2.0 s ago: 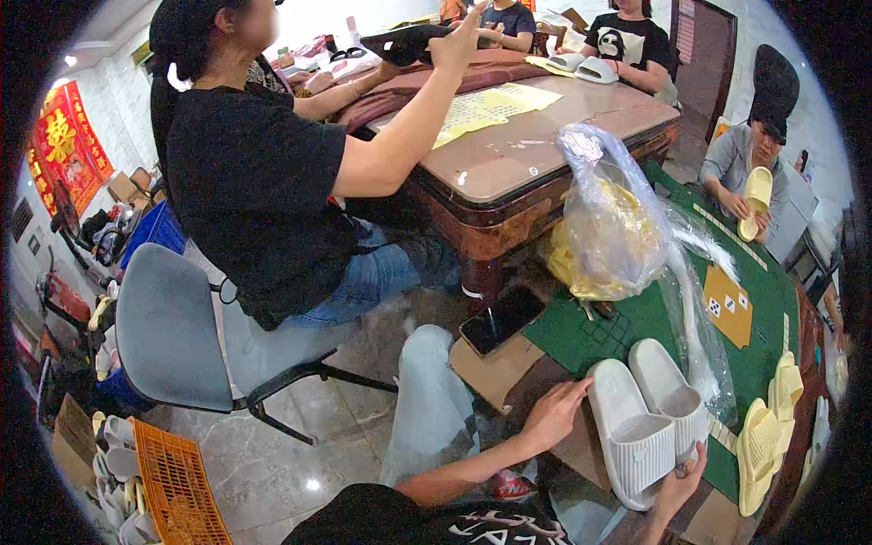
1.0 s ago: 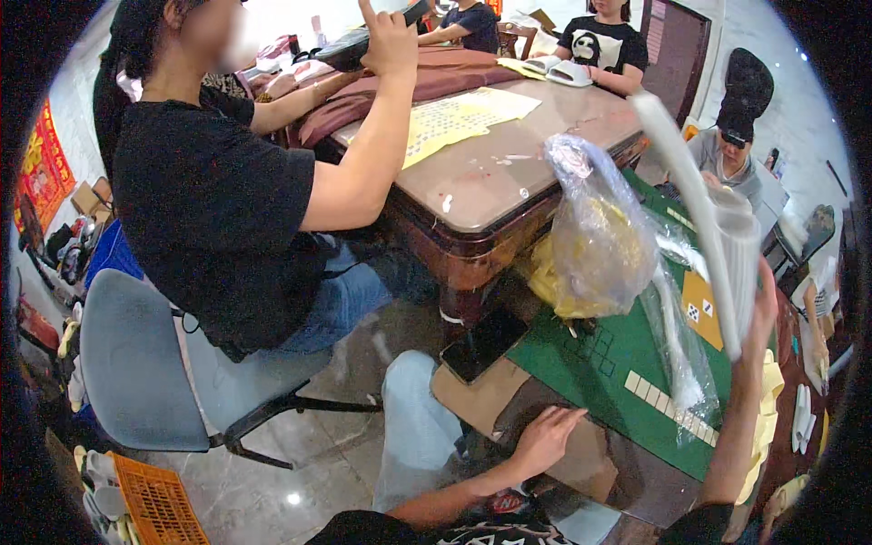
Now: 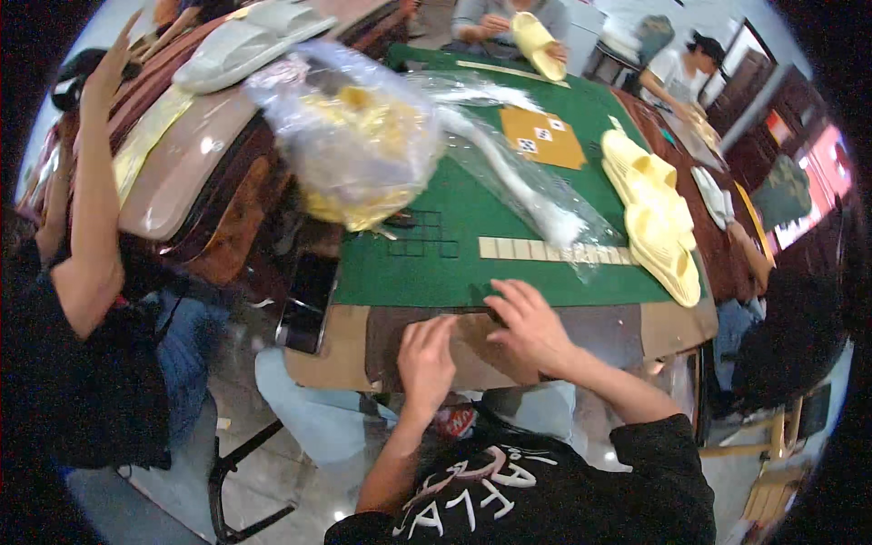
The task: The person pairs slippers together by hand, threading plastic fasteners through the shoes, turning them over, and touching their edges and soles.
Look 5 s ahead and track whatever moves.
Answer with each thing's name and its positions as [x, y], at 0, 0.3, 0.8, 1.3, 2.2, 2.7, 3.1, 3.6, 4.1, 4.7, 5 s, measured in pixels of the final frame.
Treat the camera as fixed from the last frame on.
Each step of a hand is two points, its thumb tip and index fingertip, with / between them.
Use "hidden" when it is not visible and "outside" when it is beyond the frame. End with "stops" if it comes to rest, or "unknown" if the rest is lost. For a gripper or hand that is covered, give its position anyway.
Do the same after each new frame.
yellow slipper: [654, 218] [654, 218] [654, 218] [647, 230] [367, 322] [513, 304] [514, 292] stops
yellow slipper: [666, 256] [666, 256] [657, 267] [666, 280] [619, 361] [557, 372] [541, 348] [504, 345] [498, 347] [490, 347] [490, 344]
thin plastic fastener: hidden hidden hidden hidden hidden hidden hidden hidden [567, 227] [641, 298] [670, 325]
left hand: [444, 333]/[452, 319] [434, 332]/[439, 319] [431, 330]/[436, 318] [433, 328]/[439, 316] [355, 323]/[344, 297] [458, 294]/[440, 250] [481, 330]/[470, 286] [468, 323]/[482, 288] [471, 328]/[486, 297] stops
right hand: [495, 334]/[492, 299] [605, 296]/[606, 288] [678, 282]/[680, 287] [676, 288]/[672, 284] [620, 340]/[622, 327] [579, 321]/[583, 306] [560, 308]/[566, 292] [590, 262]/[591, 255] [565, 229]/[571, 227] [665, 290]/[661, 291] [694, 314]/[690, 314]

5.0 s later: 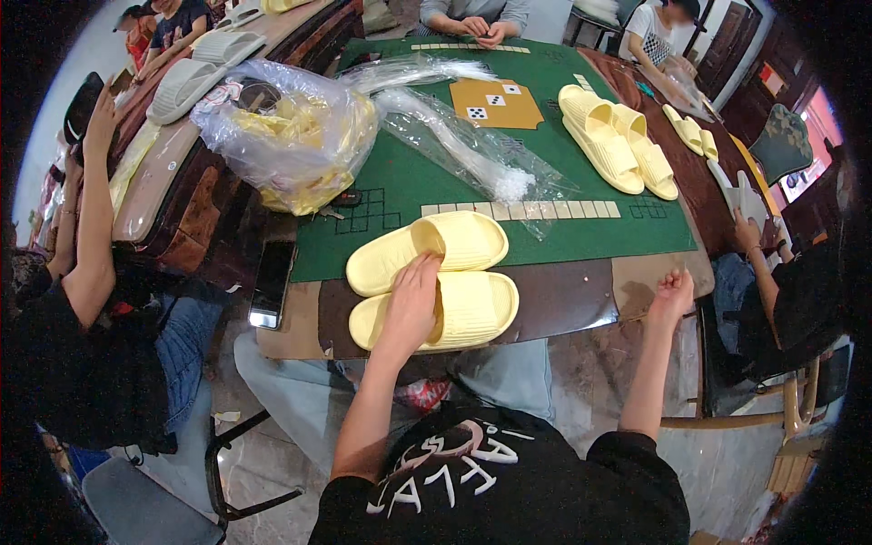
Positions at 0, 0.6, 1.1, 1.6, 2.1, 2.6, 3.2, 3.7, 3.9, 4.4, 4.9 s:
thin plastic fastener: [659, 283] [475, 335] [450, 311] [449, 254] [471, 246] [471, 247] [408, 218] [402, 224] [451, 283] [478, 299] [483, 298]
left hand: [427, 292]/[438, 259] [461, 339]/[461, 314] [377, 356]/[385, 341] [385, 293]/[397, 280] [438, 257]/[440, 258] [419, 266]/[423, 262] [349, 271]/[346, 268] [370, 260]/[375, 252] [401, 297]/[397, 301] [450, 306]/[455, 307] [471, 307]/[476, 296]
right hand: [686, 270]/[682, 271] [484, 336]/[485, 332] [500, 287]/[493, 292] [509, 243]/[504, 237] [500, 259]/[495, 240] [516, 249]/[514, 241] [546, 273]/[540, 271] [530, 286]/[521, 281] [507, 302]/[502, 293] [508, 314]/[502, 296] [508, 318]/[503, 308]

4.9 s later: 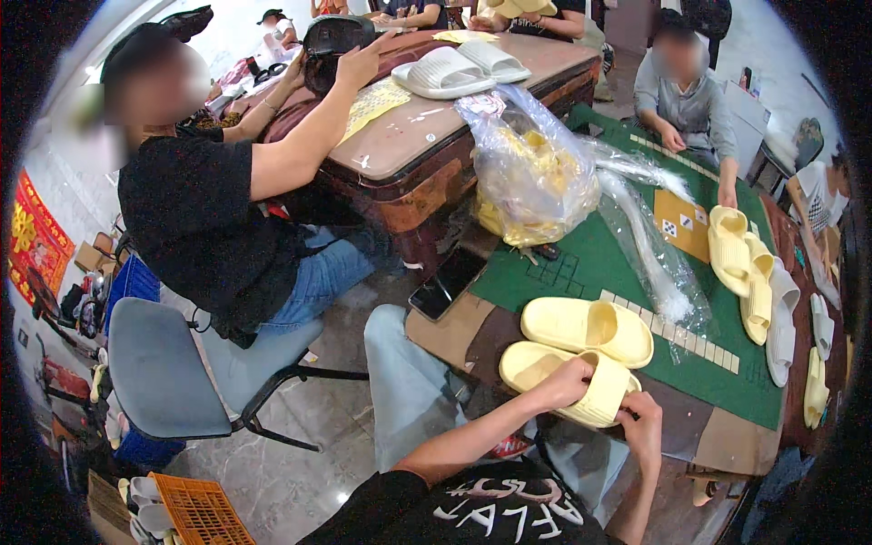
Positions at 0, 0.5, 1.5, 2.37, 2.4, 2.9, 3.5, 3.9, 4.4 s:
thin plastic fastener: [609, 388] [647, 381] [649, 381] [638, 390] [637, 390] [637, 390] [637, 385] [632, 393] [629, 395]
left hand: [597, 390]/[605, 384] [582, 384]/[593, 376] [642, 376]/[637, 374] [642, 382]/[630, 380] [641, 382]/[630, 380] [638, 380]/[628, 377] [639, 375]/[636, 369] [600, 363]/[625, 335] outside
right hand: [617, 415]/[619, 404] [643, 403]/[650, 404] [653, 391]/[648, 394] [639, 396]/[637, 392] [638, 396]/[636, 392] [638, 396]/[636, 393] [639, 391]/[638, 390] stops

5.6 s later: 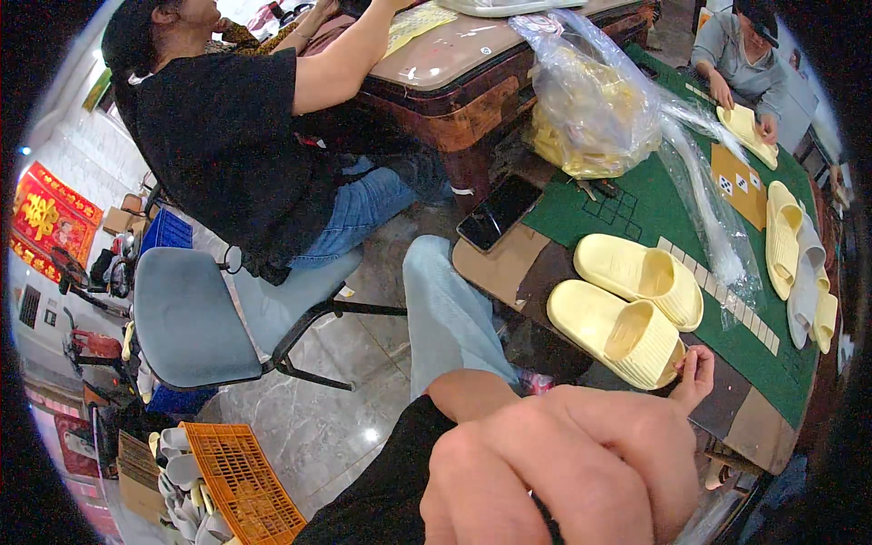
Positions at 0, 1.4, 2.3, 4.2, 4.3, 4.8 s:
left hand: outside [473, 540]/outside [538, 532]/outside [727, 484]/[763, 446] [726, 482]/[760, 449] [726, 487]/[756, 462]

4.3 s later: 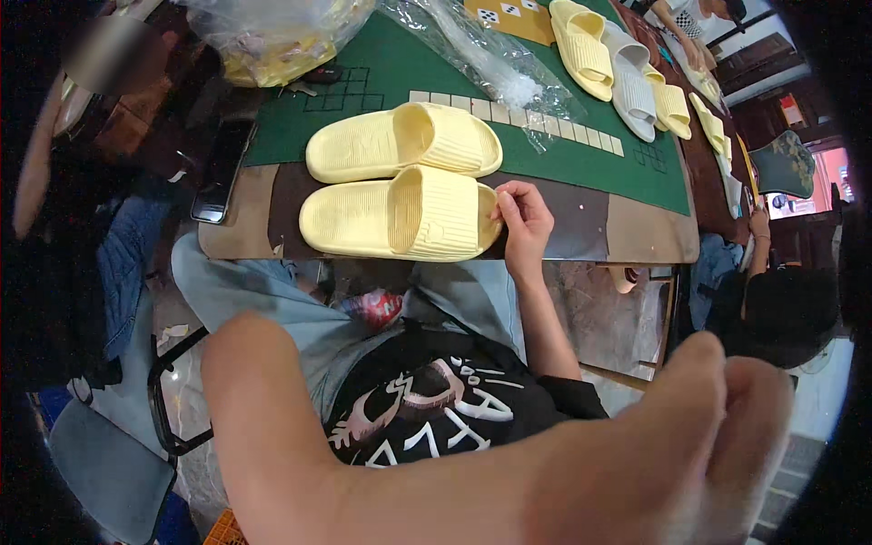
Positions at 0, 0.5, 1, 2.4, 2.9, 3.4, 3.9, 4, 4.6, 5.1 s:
left hand: [641, 383]/[682, 323] [646, 391]/[683, 341] [517, 411]/[543, 364] [404, 233]/[415, 226] [366, 228]/[364, 216] outside unknown

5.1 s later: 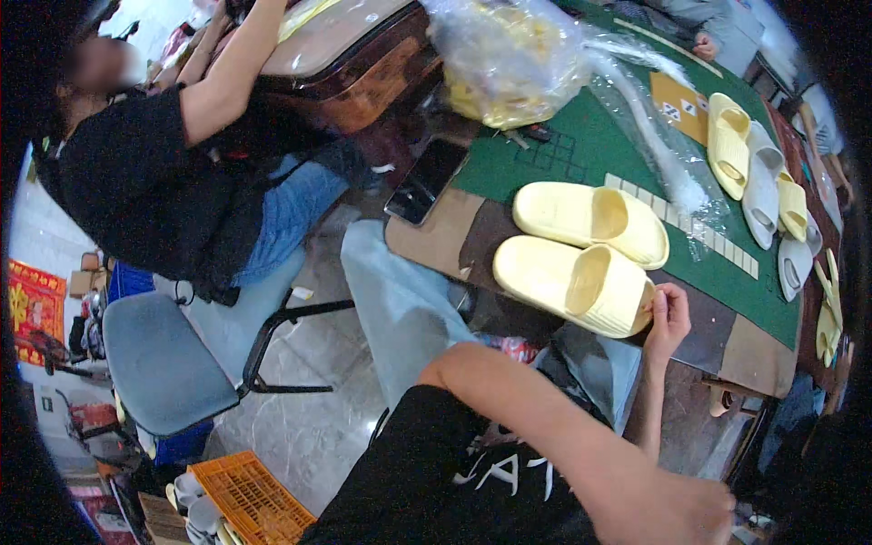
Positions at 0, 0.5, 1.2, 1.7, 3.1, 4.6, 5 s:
thin plastic fastener: [653, 296] [653, 294] [654, 292] [650, 284] [644, 283] [638, 269] [641, 269]
left hand: outside [667, 303]/[676, 290] [657, 289]/[656, 277] [650, 283]/[650, 276] [644, 275]/[640, 271] [641, 257]/[636, 260] [643, 262]/[636, 262]
right hand: [658, 291]/[656, 288] [654, 298]/[652, 296] [651, 292]/[650, 294] [649, 291]/[649, 286] [640, 294]/[643, 288] [637, 279]/[636, 276] [639, 278]/[637, 276]

